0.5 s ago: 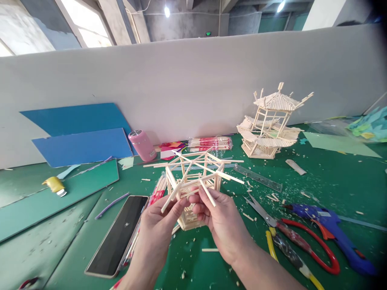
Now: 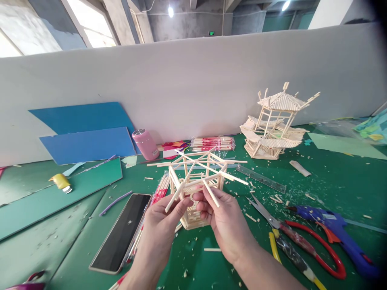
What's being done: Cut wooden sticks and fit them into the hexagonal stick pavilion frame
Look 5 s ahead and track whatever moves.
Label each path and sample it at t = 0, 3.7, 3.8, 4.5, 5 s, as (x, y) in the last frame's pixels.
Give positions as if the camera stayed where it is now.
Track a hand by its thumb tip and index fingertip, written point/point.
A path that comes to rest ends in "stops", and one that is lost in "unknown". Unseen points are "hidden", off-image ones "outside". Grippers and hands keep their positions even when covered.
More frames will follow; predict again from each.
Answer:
long wooden stick: hidden hidden (257, 241) (228, 249) (222, 245)
short wooden stick: (192, 192) hidden (325, 227) (248, 239) (231, 257)
narrow red and clear chopstick sleeve: hidden (156, 266) (144, 256) (140, 271) (140, 271)
left hand: (191, 199)/(194, 195) (158, 269)/(166, 264) (154, 257)/(155, 254) (230, 252)/(243, 271) (230, 246)/(237, 274)

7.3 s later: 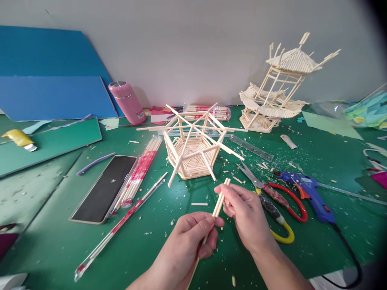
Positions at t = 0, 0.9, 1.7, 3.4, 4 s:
red and yellow handled scissors: (272, 200) (272, 200) (272, 200) (270, 201) (295, 230)
long wooden stick: (207, 234) (209, 230) (210, 226) hidden (219, 205)
short wooden stick: (220, 198) (220, 196) (220, 195) (211, 198) (211, 198)
right hand: (223, 186)/(214, 193) (223, 184)/(214, 190) (223, 184)/(214, 189) (282, 220)/(279, 195) (286, 245)/(282, 217)

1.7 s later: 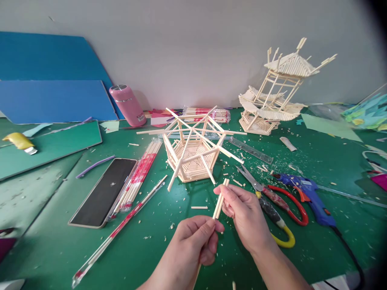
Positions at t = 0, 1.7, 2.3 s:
red and yellow handled scissors: (272, 203) (273, 205) (300, 238)
long wooden stick: (210, 230) hidden (219, 209)
short wooden stick: (220, 199) (211, 202) (211, 202)
right hand: (223, 187)/(214, 193) (283, 223)/(280, 198) (287, 249)/(282, 220)

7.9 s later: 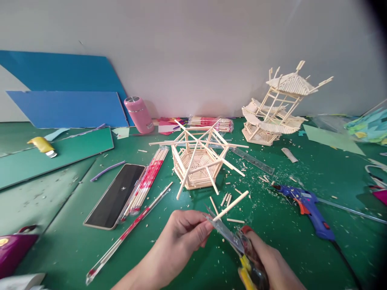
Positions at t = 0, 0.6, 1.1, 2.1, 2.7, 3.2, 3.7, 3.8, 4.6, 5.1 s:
red and yellow handled scissors: (243, 253) (243, 253) (244, 252) (246, 260) (287, 232) (268, 221) stops
long wooden stick: (219, 216) (219, 213) (219, 215) (222, 229) (191, 209) (203, 257) (190, 247) (187, 244) (132, 236) (149, 227)
short wooden stick piece: hidden hidden hidden hidden hidden hidden hidden hidden (220, 221) (205, 216)
left hand: (215, 223)/(215, 245) (213, 221)/(210, 245) (217, 220)/(216, 244) (218, 236)/(225, 256) (190, 220)/(196, 232) (220, 250)/(219, 271) (210, 244)/(212, 255) (209, 239)/(213, 249) (177, 214)/(178, 218) (200, 217)/(204, 223)
right hand: (245, 276)/(235, 242) (242, 277)/(233, 239) (243, 277)/(234, 237) (245, 273)/(237, 248) (276, 240)/(278, 219) (260, 261)/(247, 253) (230, 242)/(221, 247) (227, 235)/(219, 239) (223, 220)/(215, 230) (214, 221)/(207, 227)

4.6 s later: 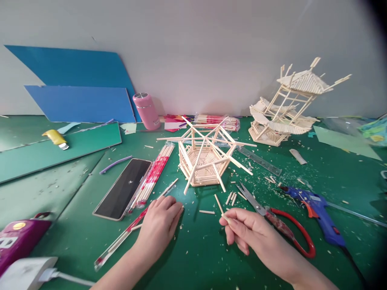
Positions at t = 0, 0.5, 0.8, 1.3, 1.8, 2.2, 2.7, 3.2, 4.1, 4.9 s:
red and yellow handled scissors: (275, 221) (275, 221) (275, 221) (283, 226) (275, 227) (274, 229) (282, 236) (263, 246) (256, 252) (259, 255)
long wooden stick: (138, 227) (154, 220) stops
short wooden stick piece: (225, 217) (211, 213) (221, 216) (258, 228) (238, 219) (227, 224) (227, 225) (219, 216) (221, 223) (222, 225)
left hand: (182, 209)/(183, 213) (206, 213)/(209, 219) (219, 212)/(217, 227) (263, 215)/(265, 229) (243, 213)/(248, 219) (230, 214)/(235, 218) (227, 216)/(232, 225) (220, 214)/(226, 227) (221, 225)/(231, 237) (226, 226)/(235, 240)
right hand: (229, 217)/(220, 227) (220, 217)/(212, 223) (228, 218)/(223, 227) (283, 233)/(272, 219) (286, 223)/(278, 217) (291, 247)/(279, 219) (285, 251)/(278, 226) (263, 272)/(258, 224) (261, 280)/(253, 230) (264, 274)/(253, 244)

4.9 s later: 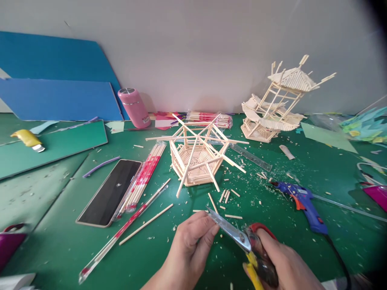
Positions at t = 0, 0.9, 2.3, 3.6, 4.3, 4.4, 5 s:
red and yellow handled scissors: (252, 253) (279, 215) stops
short wooden stick piece: (216, 226) (224, 242) (210, 182) (193, 159) stops
left hand: (220, 227)/(229, 240) (217, 215)/(222, 221) (190, 176)/(195, 175) (192, 170)/(198, 165) (190, 167)/(196, 169) (189, 167)/(194, 170) (189, 169)/(192, 170)
right hand: (257, 269)/(246, 240) (270, 234)/(265, 219) (211, 180)/(204, 183) (204, 150)/(199, 158) (203, 153)/(196, 159) (203, 153)/(196, 158) (204, 152)/(197, 161)

